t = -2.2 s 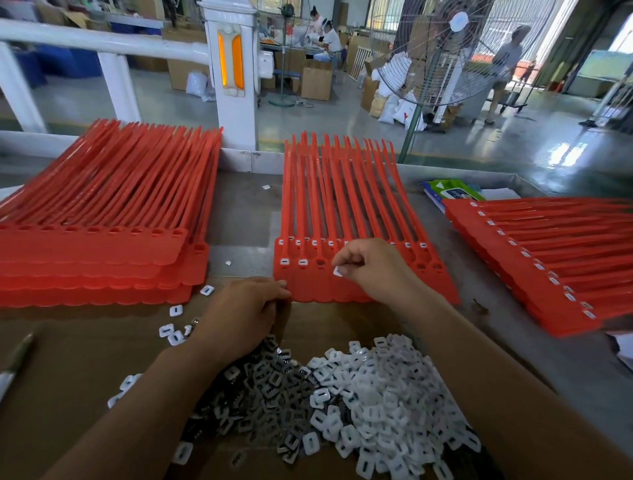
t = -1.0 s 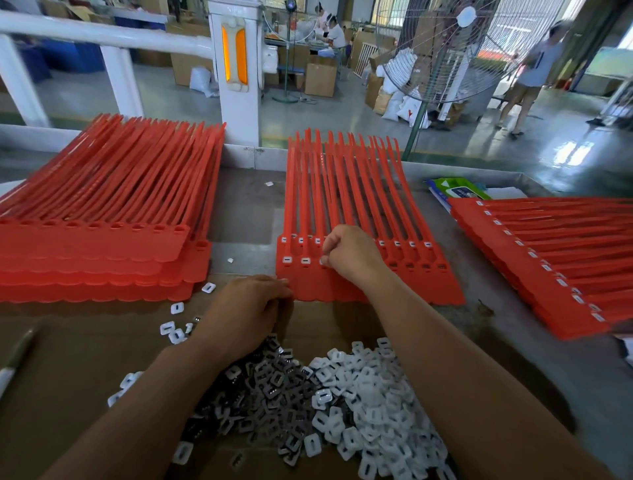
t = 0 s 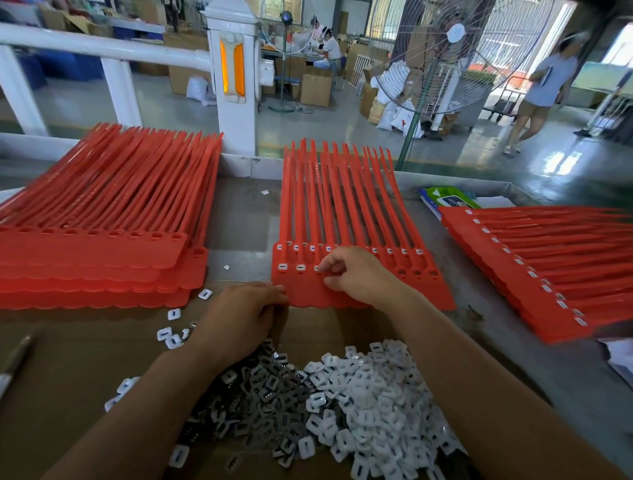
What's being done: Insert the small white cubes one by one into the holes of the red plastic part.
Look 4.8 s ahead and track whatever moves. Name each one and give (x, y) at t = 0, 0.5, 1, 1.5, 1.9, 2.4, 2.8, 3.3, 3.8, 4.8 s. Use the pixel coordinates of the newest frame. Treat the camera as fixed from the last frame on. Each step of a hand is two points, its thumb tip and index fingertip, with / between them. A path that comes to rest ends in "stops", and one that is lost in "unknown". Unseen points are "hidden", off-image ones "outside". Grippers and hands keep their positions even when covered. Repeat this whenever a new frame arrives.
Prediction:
small white square insert: hidden hidden (369, 343) (359, 325) (359, 315) (338, 270) stops
right hand: (321, 278)/(315, 269) (363, 331)/(361, 331) (360, 336)/(367, 337) (354, 323)/(362, 325) (353, 317)/(352, 314) (337, 265)/(333, 263) (331, 268)/(327, 264) (330, 267)/(328, 267) (334, 264)/(331, 263) (330, 269)/(332, 266)

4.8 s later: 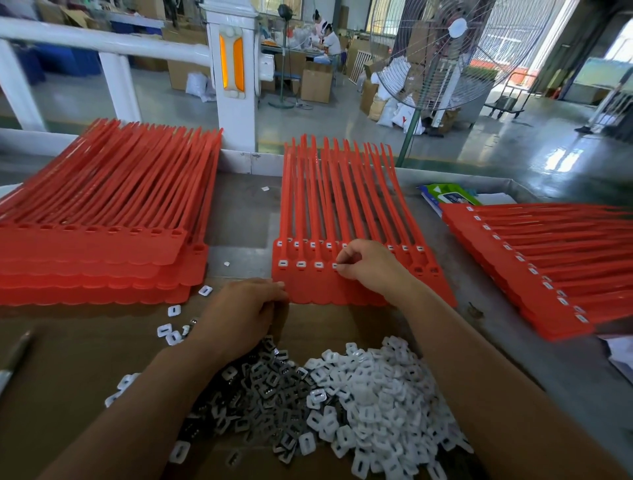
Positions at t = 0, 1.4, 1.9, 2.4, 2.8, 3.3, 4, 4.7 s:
small white square insert: hidden (399, 344) (393, 323) (363, 270) (352, 265) stops
right hand: (332, 264)/(334, 261) (381, 329)/(389, 332) (380, 334)/(382, 324) (363, 266)/(356, 265) (351, 258)/(346, 258) (349, 263)/(347, 258) (349, 259)/(354, 249) (361, 314)/(359, 311)

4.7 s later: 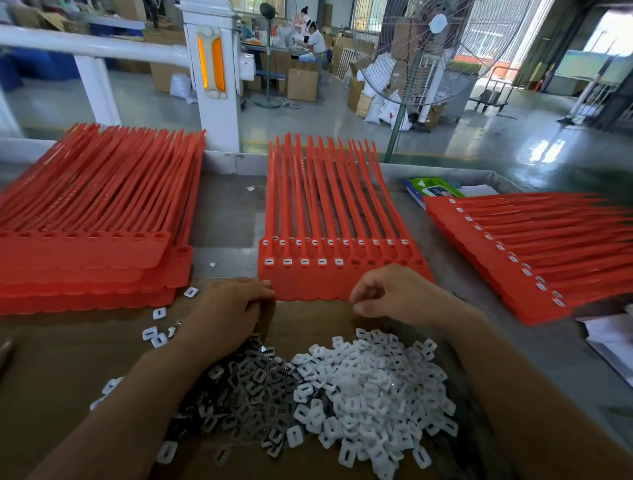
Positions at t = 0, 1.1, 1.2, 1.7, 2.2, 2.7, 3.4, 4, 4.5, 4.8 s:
small white square insert: hidden hidden hidden hidden hidden hidden hidden (376, 329) (375, 297) (374, 281)
right hand: (348, 308)/(346, 305) (359, 260)/(354, 259) (358, 256)/(352, 255) (354, 259)/(350, 259) (351, 261)/(351, 250) (351, 260)/(352, 251) (362, 261)/(356, 255) (368, 331)/(371, 322) (368, 307)/(373, 309) (372, 287)/(373, 284)

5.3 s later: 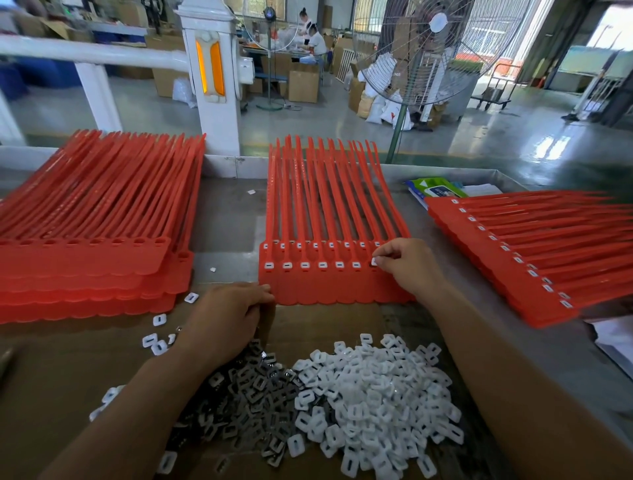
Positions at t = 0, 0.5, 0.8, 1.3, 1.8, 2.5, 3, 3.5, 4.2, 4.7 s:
small white square insert: hidden hidden hidden hidden hidden (388, 343) (389, 340) (399, 309) (397, 264) (391, 264)
right hand: (372, 257)/(369, 257) (369, 262)/(368, 261) (368, 264)/(371, 253) (367, 262)/(371, 253) (376, 258)/(372, 250) (381, 342)/(379, 333) (381, 338)/(384, 336) (395, 310)/(396, 300) (395, 262)/(391, 258) (390, 261)/(385, 257)

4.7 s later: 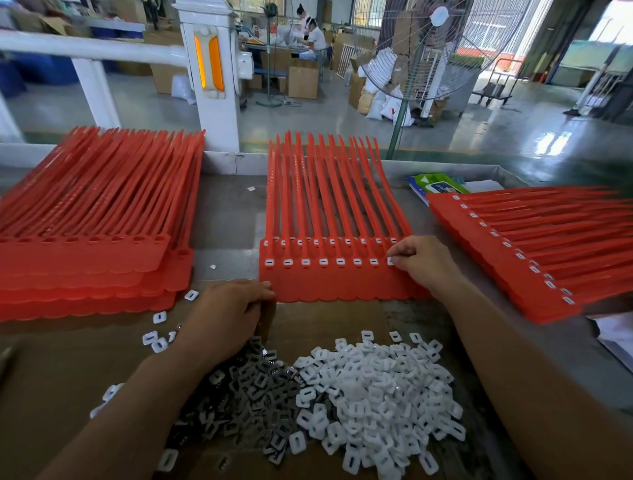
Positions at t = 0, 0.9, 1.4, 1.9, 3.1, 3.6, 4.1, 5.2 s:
small white square insert: hidden hidden hidden hidden (409, 298) (418, 262) (406, 260) (407, 260)
right hand: (390, 257)/(385, 253) (386, 260)/(383, 254) (387, 257)/(385, 254) (400, 285)/(398, 281) (400, 306)/(400, 293) (417, 260)/(413, 255) (403, 257)/(398, 257) (402, 260)/(407, 255)

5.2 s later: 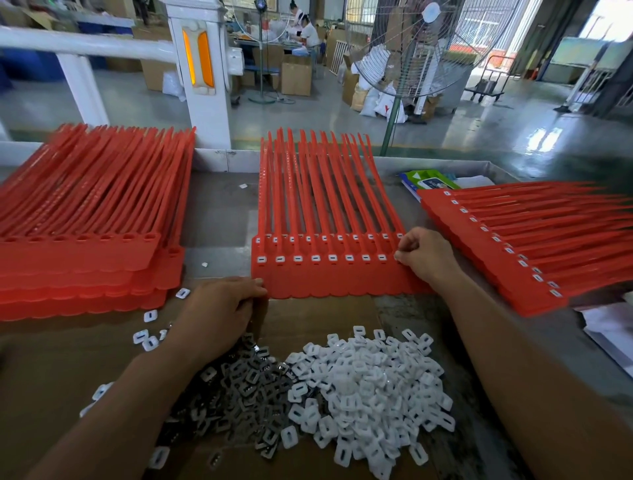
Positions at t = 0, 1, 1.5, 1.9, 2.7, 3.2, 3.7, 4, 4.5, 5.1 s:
small white square insert: hidden hidden (402, 303) (411, 286) (413, 256) (410, 257) (411, 258) (413, 259) (416, 243) (416, 243)
left hand: (246, 291)/(268, 280) (247, 289)/(268, 278) (247, 289)/(268, 278) (247, 287)/(268, 278) (246, 289)/(268, 279) (246, 291)/(267, 280) (246, 294)/(267, 282) (247, 293)/(268, 283) (235, 283)/(246, 277) (253, 288)/(264, 262)
right hand: (393, 255)/(398, 250) (368, 333)/(372, 328) (391, 292)/(395, 297) (401, 284)/(403, 277) (414, 253)/(407, 251) (408, 255)/(405, 242) (407, 256)/(412, 248) (408, 258)/(418, 251) (409, 288)/(420, 286) (417, 266)/(419, 264)

